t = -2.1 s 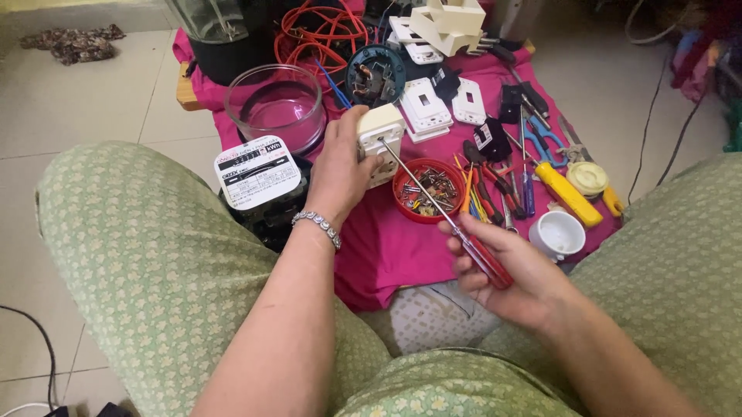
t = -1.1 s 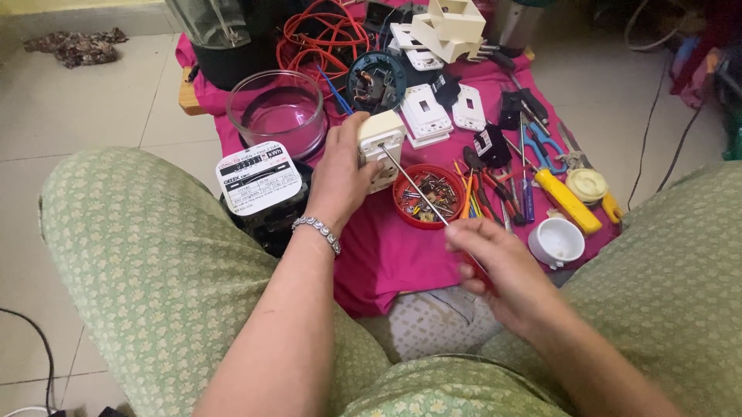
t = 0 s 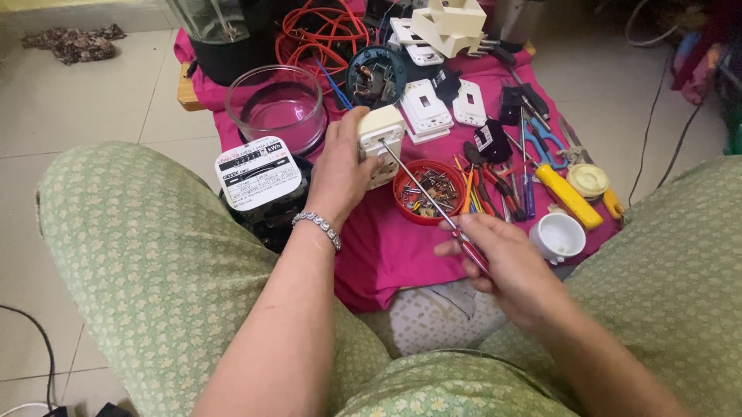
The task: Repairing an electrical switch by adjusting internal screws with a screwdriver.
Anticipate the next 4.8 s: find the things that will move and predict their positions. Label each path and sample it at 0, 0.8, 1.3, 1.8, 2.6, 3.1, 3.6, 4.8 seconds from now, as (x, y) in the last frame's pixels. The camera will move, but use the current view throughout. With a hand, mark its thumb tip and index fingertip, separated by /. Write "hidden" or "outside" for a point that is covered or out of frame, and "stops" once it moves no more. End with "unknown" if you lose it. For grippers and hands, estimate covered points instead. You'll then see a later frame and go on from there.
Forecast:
long red-handled screwdriver: (445, 217) (447, 217) (447, 217) (449, 220) (436, 224) (435, 225) (431, 222) (451, 223)
right hand: (465, 214)/(445, 225) (462, 213)/(442, 220) (461, 222)/(448, 212) (456, 230)/(447, 217) (443, 243)/(439, 220) (461, 225)/(430, 219) (447, 229)/(429, 219) (448, 233)/(438, 234)

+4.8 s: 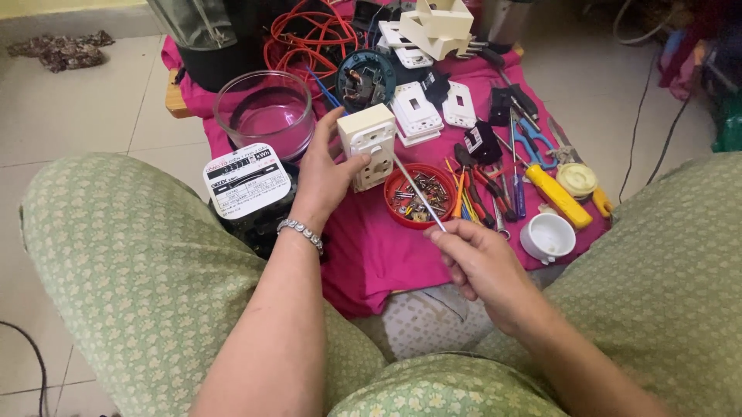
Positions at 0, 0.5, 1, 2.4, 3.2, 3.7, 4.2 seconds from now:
long red-handled screwdriver: (439, 225) (449, 217) (443, 175) (450, 212) (436, 225) stops
left hand: (370, 159)/(343, 110) (356, 132)/(348, 113) (367, 136)/(340, 114) (382, 163)/(362, 113) stops
right hand: (437, 235)/(428, 236) (448, 227)/(440, 231) (424, 191)/(425, 187) (448, 231)/(441, 199) (443, 248)/(430, 217) stops

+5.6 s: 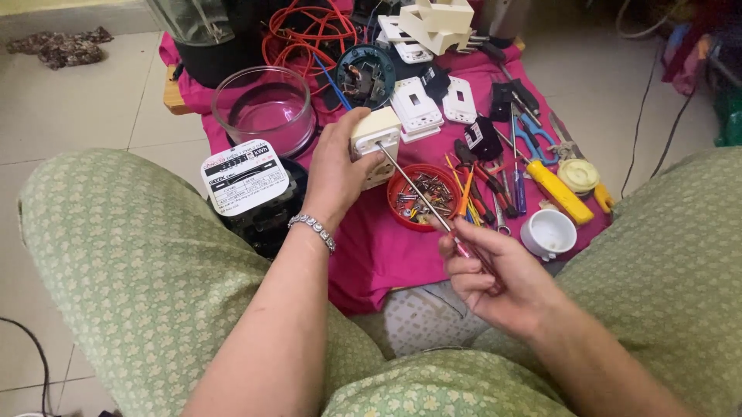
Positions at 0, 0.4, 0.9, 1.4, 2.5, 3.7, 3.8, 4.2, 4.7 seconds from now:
long red-handled screwdriver: (442, 219) (444, 219) (436, 222) (433, 222) (431, 227) (422, 232) (424, 233) (436, 234) (443, 196)
left hand: (386, 159)/(369, 110) (387, 158)/(371, 109) (391, 165)/(371, 109) (375, 166)/(380, 113) (383, 169)/(383, 115) (385, 168)/(382, 114) (385, 166)/(382, 114) (382, 165)/(375, 105) (403, 143)/(367, 91)
right hand: (461, 223)/(444, 227) (457, 228)/(446, 222) (449, 234)/(432, 223) (440, 240)/(433, 211) (447, 231)/(426, 210) (426, 225)/(412, 239) (430, 223)/(418, 233) (442, 227)/(420, 256) (446, 212)/(441, 201)

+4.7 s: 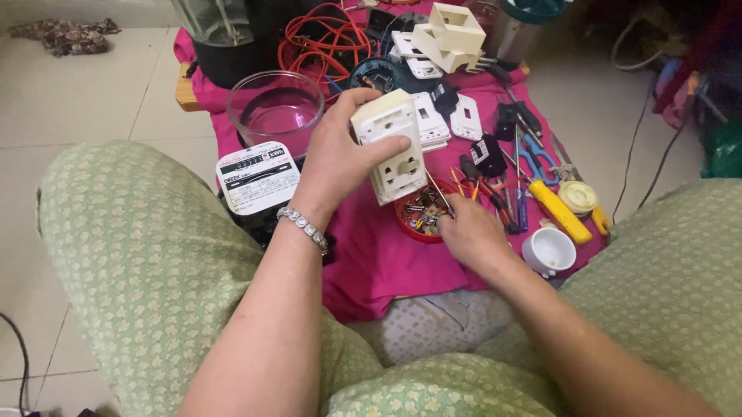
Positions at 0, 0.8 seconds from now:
cream and white switch socket box: (391, 146) (382, 169)
long red-handled screwdriver: (445, 203) (430, 200)
left hand: (412, 148)/(379, 96) (400, 144)/(370, 108)
right hand: (448, 219)/(443, 208) (428, 207)/(435, 193)

